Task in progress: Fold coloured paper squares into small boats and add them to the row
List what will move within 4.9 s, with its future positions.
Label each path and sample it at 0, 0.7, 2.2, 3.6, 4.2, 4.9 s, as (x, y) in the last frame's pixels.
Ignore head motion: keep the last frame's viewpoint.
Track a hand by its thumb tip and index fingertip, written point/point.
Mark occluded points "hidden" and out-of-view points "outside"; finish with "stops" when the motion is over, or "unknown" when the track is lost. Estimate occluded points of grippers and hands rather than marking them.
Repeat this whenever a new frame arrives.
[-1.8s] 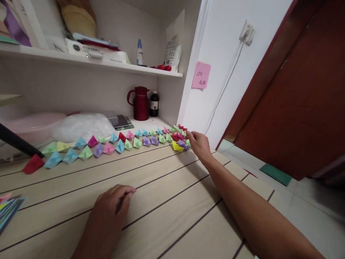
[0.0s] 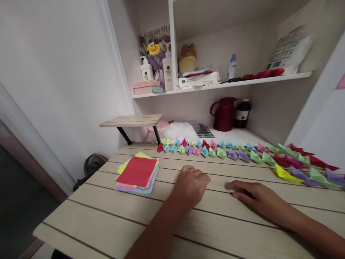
red paper square: (137, 171) (140, 169) (139, 171) (137, 178) (136, 179) (141, 186)
left hand: (208, 185)/(213, 189) (147, 184)/(150, 172) (139, 190)/(143, 179) (139, 192)/(144, 183) (142, 188)/(147, 183) (141, 177)/(147, 173)

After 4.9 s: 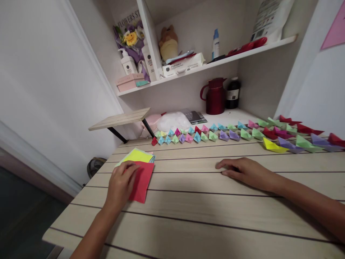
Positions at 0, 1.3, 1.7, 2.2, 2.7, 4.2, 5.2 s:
red paper square: (140, 181) (139, 184) (134, 199) (130, 192) (152, 207) (196, 176) (197, 177)
left hand: (134, 172)/(141, 167) (143, 166)/(152, 167) (137, 166)/(142, 166) (145, 184)/(139, 173) (162, 224)/(164, 214) (197, 173)/(199, 170) (197, 172)/(202, 172)
right hand: (223, 172)/(217, 169) (223, 172)/(217, 169) (224, 172)/(216, 169) (224, 173)/(217, 170) (224, 173)/(218, 169) (239, 189)/(223, 186) (223, 183)/(211, 183)

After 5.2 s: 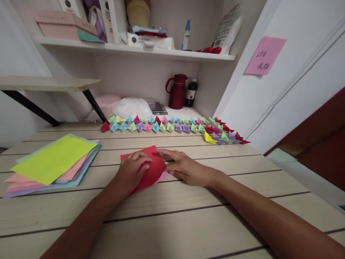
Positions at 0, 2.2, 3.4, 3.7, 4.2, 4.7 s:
red paper square: (147, 168) (154, 166) (182, 173) (184, 181) (179, 176) (172, 142)
pink paper square: (164, 176) (15, 168) (58, 144) stops
left hand: (148, 164)/(153, 163) outside/(7, 180) (135, 145)/(139, 144) (153, 156)/(160, 155) (151, 157)/(155, 154) (148, 154)/(143, 135)
right hand: (171, 173)/(160, 174) (175, 161)/(164, 154) (180, 158)/(175, 151) (178, 155)/(174, 133) (178, 159)/(175, 159) (179, 143)/(176, 143)

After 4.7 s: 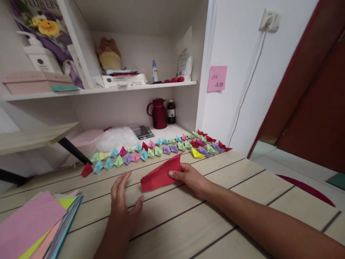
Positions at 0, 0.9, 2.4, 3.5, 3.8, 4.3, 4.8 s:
red paper square: (161, 175) (163, 204) (151, 197) (150, 196) (155, 191) (155, 192) (153, 194)
left hand: (138, 195)/(130, 174) (146, 191)/(140, 178) (144, 193)/(139, 182) (148, 198)/(145, 186) (140, 193)/(137, 198) (150, 195)/(146, 189) (149, 195)/(148, 190)
right hand: (169, 175)/(166, 174) (170, 174)/(168, 162) (165, 196)/(159, 178) (167, 185)/(163, 182) (167, 179)/(171, 177) (166, 188)/(168, 176) (167, 184)/(169, 176)

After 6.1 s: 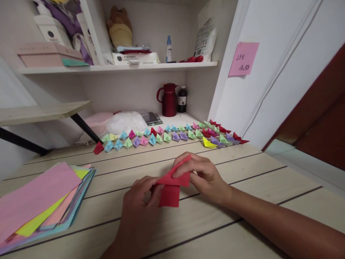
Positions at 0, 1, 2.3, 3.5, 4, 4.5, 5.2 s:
red paper square: (174, 184) (162, 185) (159, 169) (158, 166) (168, 183) (173, 192) (168, 178)
left hand: (163, 184)/(166, 184) (158, 180)/(160, 178) (141, 177)/(147, 172) (152, 174)/(150, 181) (167, 183)/(163, 191) (162, 178)/(167, 189) (160, 179)/(161, 182)
right hand: (184, 171)/(174, 178) (170, 180)/(171, 174) (173, 165)/(163, 167) (186, 148)/(175, 154) (173, 175)/(174, 167) (176, 171)/(171, 181) (169, 176)/(166, 171)

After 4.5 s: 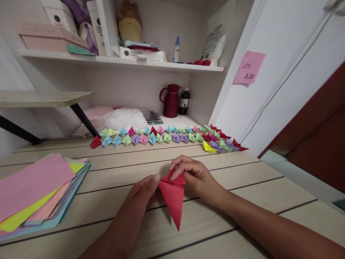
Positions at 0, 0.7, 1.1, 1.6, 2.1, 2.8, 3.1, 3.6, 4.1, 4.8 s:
red paper square: (174, 194) (169, 179) (168, 185) (172, 197) (172, 189) (168, 176) (166, 177) (164, 177) (157, 173) (161, 180)
left hand: (163, 178)/(168, 191) (161, 179)/(161, 182) (164, 181)/(165, 183) (169, 187)/(167, 195) (167, 182)/(166, 187) (158, 173)/(160, 180) (156, 175)/(154, 185) (156, 170)/(154, 178) (152, 168)/(145, 175) (156, 170)/(150, 178)
right hand: (178, 172)/(172, 182) (171, 177)/(167, 172) (168, 183)/(172, 182) (171, 175)/(174, 175) (168, 187)/(166, 181) (171, 172)/(177, 173) (172, 169)/(176, 174) (181, 157)/(168, 161) (173, 140)/(162, 148) (174, 160)/(166, 150)

